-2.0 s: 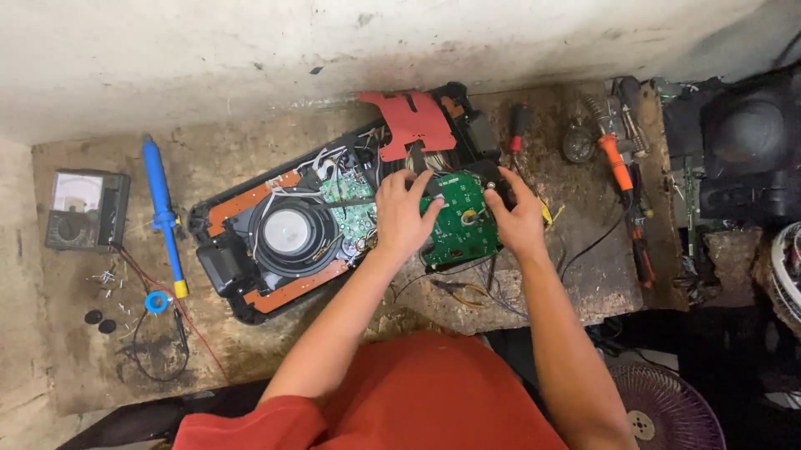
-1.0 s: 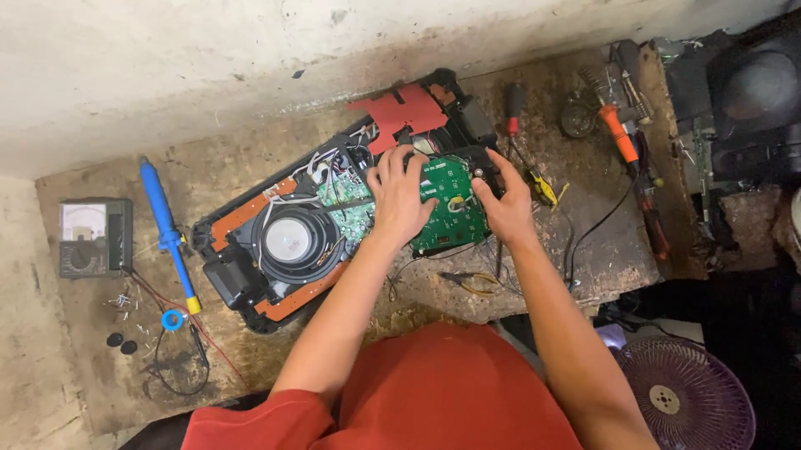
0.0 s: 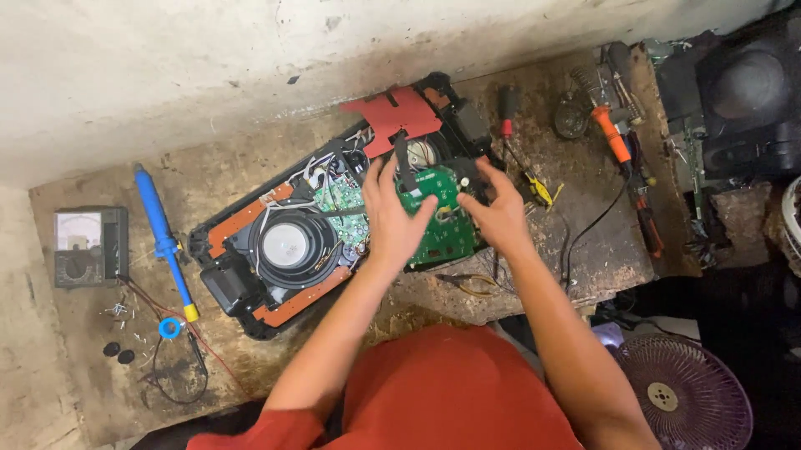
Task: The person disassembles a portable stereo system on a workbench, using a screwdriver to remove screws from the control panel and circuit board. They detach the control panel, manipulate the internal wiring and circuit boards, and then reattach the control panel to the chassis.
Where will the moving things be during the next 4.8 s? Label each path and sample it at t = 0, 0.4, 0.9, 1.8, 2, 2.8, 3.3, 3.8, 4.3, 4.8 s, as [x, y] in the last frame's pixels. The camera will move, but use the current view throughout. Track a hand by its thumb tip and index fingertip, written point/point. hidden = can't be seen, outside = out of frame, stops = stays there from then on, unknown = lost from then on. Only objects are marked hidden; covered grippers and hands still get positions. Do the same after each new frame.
green circuit board: [441, 219] [415, 217] [321, 204] hidden hidden hidden hidden hidden hidden [395, 206]
black plastic control panel: [458, 175] [434, 235] [361, 223] [378, 224] [377, 223] [381, 226] [383, 225] [381, 226] [383, 223] [373, 206]
left hand: [436, 200]/[398, 161] [468, 276]/[417, 210] [320, 248]/[310, 186] [348, 213]/[334, 192] [346, 210]/[339, 192] [360, 246]/[332, 201] [368, 241]/[339, 200] [358, 189]/[331, 194] [349, 187]/[333, 199] [347, 150]/[335, 188]
right hand: [458, 191]/[477, 161] [426, 214]/[442, 187] [417, 197]/[416, 185] [425, 200]/[429, 184] [421, 201]/[426, 185] [408, 201]/[417, 183] [391, 210]/[415, 182] [390, 211]/[408, 184] [414, 193]/[402, 180] [434, 165]/[416, 151]

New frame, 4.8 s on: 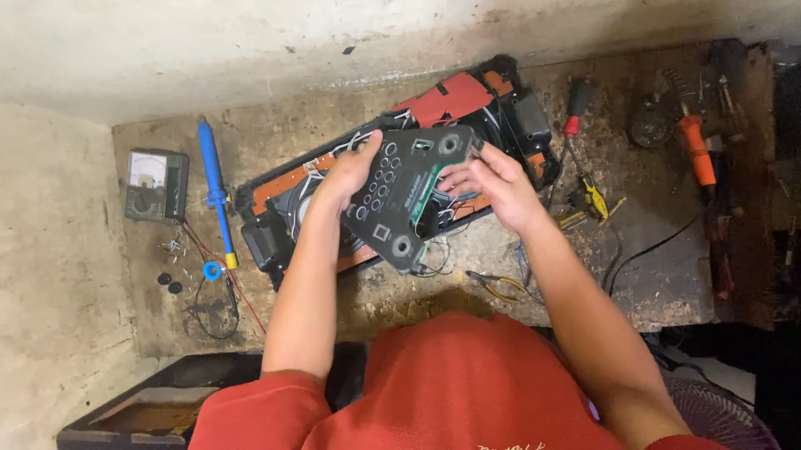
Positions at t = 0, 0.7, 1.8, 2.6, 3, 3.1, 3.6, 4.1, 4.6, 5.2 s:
green circuit board: [423, 198] [419, 194] [409, 203] [416, 188] [411, 188] [410, 190] [410, 190] [406, 197] [414, 201] [416, 201]
left hand: [382, 133]/[369, 169] [393, 174]/[391, 138] [415, 175]/[426, 117] [412, 283]/[405, 239] [403, 276]/[394, 236] [401, 276]/[394, 237] [401, 277]/[394, 237] [398, 185]/[394, 112] [416, 172]/[426, 114] [413, 167]/[428, 115]
right hand: [470, 162]/[454, 144] [428, 164]/[433, 139] [407, 211]/[417, 188] [408, 217]/[414, 220] [401, 221]/[407, 222] [403, 222]/[408, 222] [401, 225]/[406, 217] [400, 219]/[407, 209] [413, 184]/[426, 137] [410, 183]/[420, 147]

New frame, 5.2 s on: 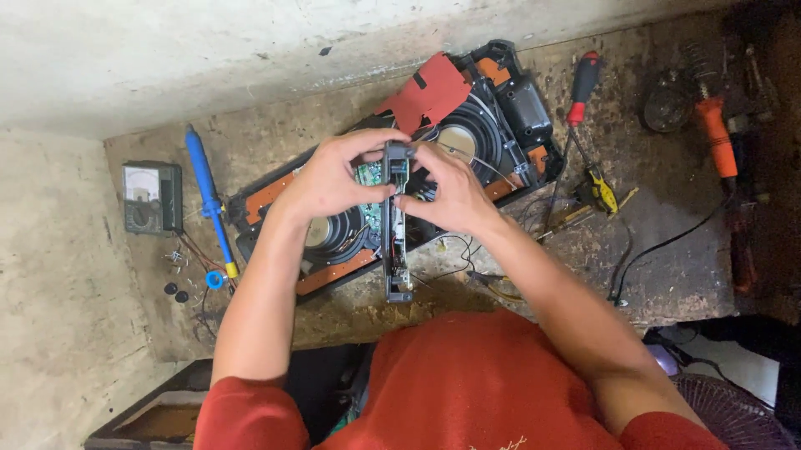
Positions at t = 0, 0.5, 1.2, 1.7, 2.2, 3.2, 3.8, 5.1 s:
green circuit board: [400, 225] [397, 227] [399, 220] [431, 219] [408, 214] [390, 208] stops
black plastic control panel: [393, 222] [390, 222] [385, 225] [414, 235] [373, 220] [352, 198] [352, 201] [358, 205]
yellow-handled screwdriver: [602, 191] [602, 191] [602, 191] [602, 191] [604, 181] [486, 180] [488, 177] [477, 181]
left hand: [394, 191]/[406, 134] [390, 193]/[407, 136] [396, 182]/[387, 182] [408, 181]/[397, 189] [381, 165]/[378, 168] [388, 202]/[372, 186] stops
right hand: [394, 205]/[403, 164] [391, 208]/[399, 156] [496, 277]/[496, 245] [559, 261]/[556, 241] [601, 192]/[619, 177] [490, 187]/[489, 167] [492, 184]/[490, 165] [476, 188]/[493, 195]

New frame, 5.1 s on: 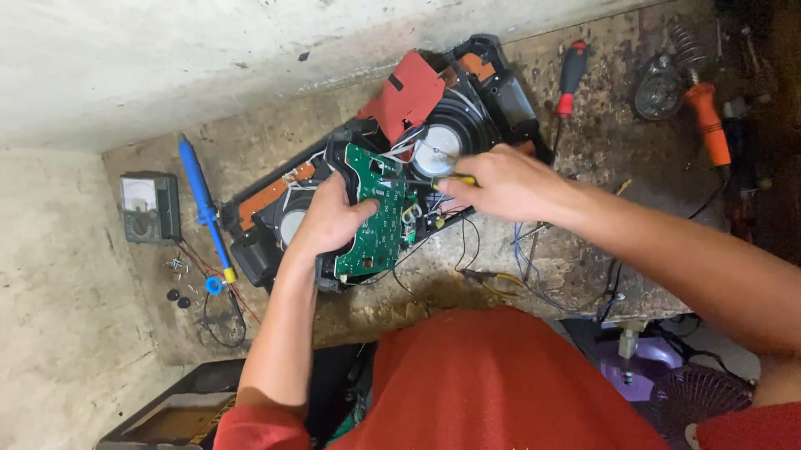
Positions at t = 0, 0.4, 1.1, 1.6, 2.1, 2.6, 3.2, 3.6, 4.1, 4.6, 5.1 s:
green circuit board: [374, 212] [379, 216] [387, 213] [378, 213] [370, 216] [369, 213] [378, 229] [373, 228] [360, 232] [408, 230] [401, 228]
black plastic control panel: [338, 210] [349, 205] [363, 207] [348, 207] [330, 203] [333, 202] [348, 234] [344, 232] [327, 238] [390, 236] [391, 250]
yellow-handled screwdriver: [453, 183] [449, 181] [458, 172] [442, 170] [471, 160] [462, 135] [475, 158] [470, 168] [482, 211] [483, 286] hidden
left hand: [366, 209]/[355, 196] [375, 214]/[363, 199] [390, 216]/[375, 200] [371, 211]/[363, 190] [370, 202]/[359, 182] [370, 204]/[358, 182] [373, 209]/[361, 188] [371, 213]/[360, 189] [349, 201]/[341, 188] [385, 205]/[353, 146] [369, 199]/[359, 178]
right hand: [450, 191]/[469, 196] [451, 185]/[461, 177] [468, 182]/[470, 171] [445, 184]/[435, 173] [405, 175]/[407, 175] [399, 172]/[400, 168] [393, 174]/[392, 172] [383, 182]/[385, 176] [382, 177]/[385, 172] [428, 205]/[426, 202] [384, 177]/[387, 171]

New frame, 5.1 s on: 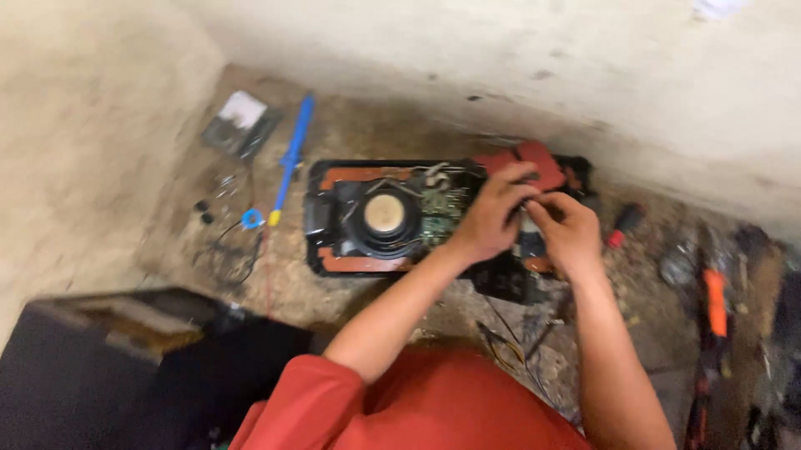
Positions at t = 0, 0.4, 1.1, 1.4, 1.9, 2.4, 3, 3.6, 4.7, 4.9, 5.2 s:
green circuit board: [521, 245] [513, 242] [525, 229] [526, 235] [504, 232] [517, 235] [527, 242] [510, 233] [499, 246] [508, 250] [528, 239]
black plastic control panel: [507, 256] [492, 256] [505, 241] [502, 242] [486, 223] [502, 232] [511, 239] [485, 229] [490, 242] stops
left hand: [518, 210]/[538, 189] [517, 206]/[522, 204] [224, 212]/[227, 212] [223, 222]/[224, 221] [499, 209]/[471, 154] [510, 195]/[510, 157] [517, 201]/[519, 159] [495, 191]/[489, 160] [493, 208]/[477, 186] [494, 212]/[483, 187] [487, 205]/[476, 186]
right hand: [533, 202]/[534, 200] [530, 209]/[531, 211] [524, 226]/[526, 218] [524, 224]/[525, 223] [503, 217]/[505, 221] [520, 227]/[521, 227] [529, 234]/[530, 234] [595, 251]/[601, 256] [521, 297]/[522, 273] [531, 295]/[533, 273] [538, 293]/[535, 303]

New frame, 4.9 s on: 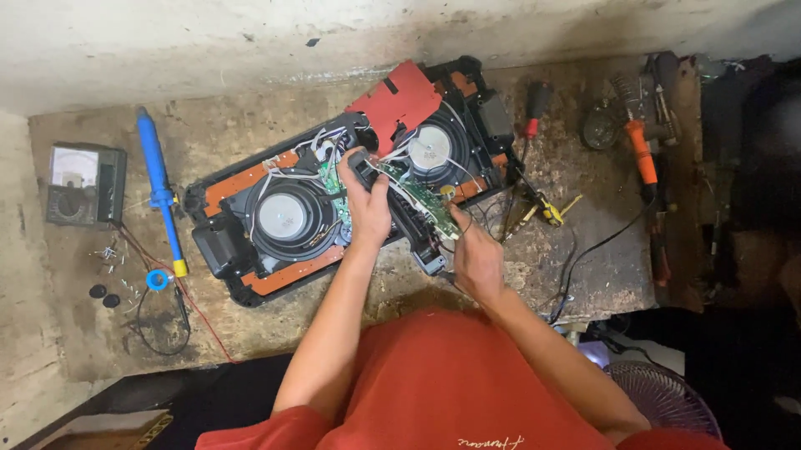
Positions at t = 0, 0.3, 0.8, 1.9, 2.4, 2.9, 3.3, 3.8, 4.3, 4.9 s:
green circuit board: [421, 200] [439, 177] [474, 166] [475, 166] [467, 172] [448, 171] [459, 173] [450, 163] [445, 163] [446, 173]
black plastic control panel: [397, 210] [393, 210] [436, 214] [444, 205] [408, 212] [394, 204] [457, 230] [457, 215] [451, 214] [428, 212]
left hand: [382, 174]/[358, 151] [370, 170]/[351, 154] [416, 190]/[384, 166] [421, 186]/[396, 150] [386, 194]/[362, 149] [357, 162]/[306, 113] [456, 181]/[458, 166] [500, 212]/[487, 211] [494, 211]/[485, 210] [415, 125]/[399, 133]
right hand: [462, 235]/[454, 213] [470, 227]/[471, 238] [496, 218]/[493, 215] [498, 222]/[498, 213] [489, 221]/[488, 205] [479, 224]/[475, 208] [474, 225]/[470, 209] [480, 228]/[473, 221] [479, 225]/[471, 227] [474, 228]/[470, 208]

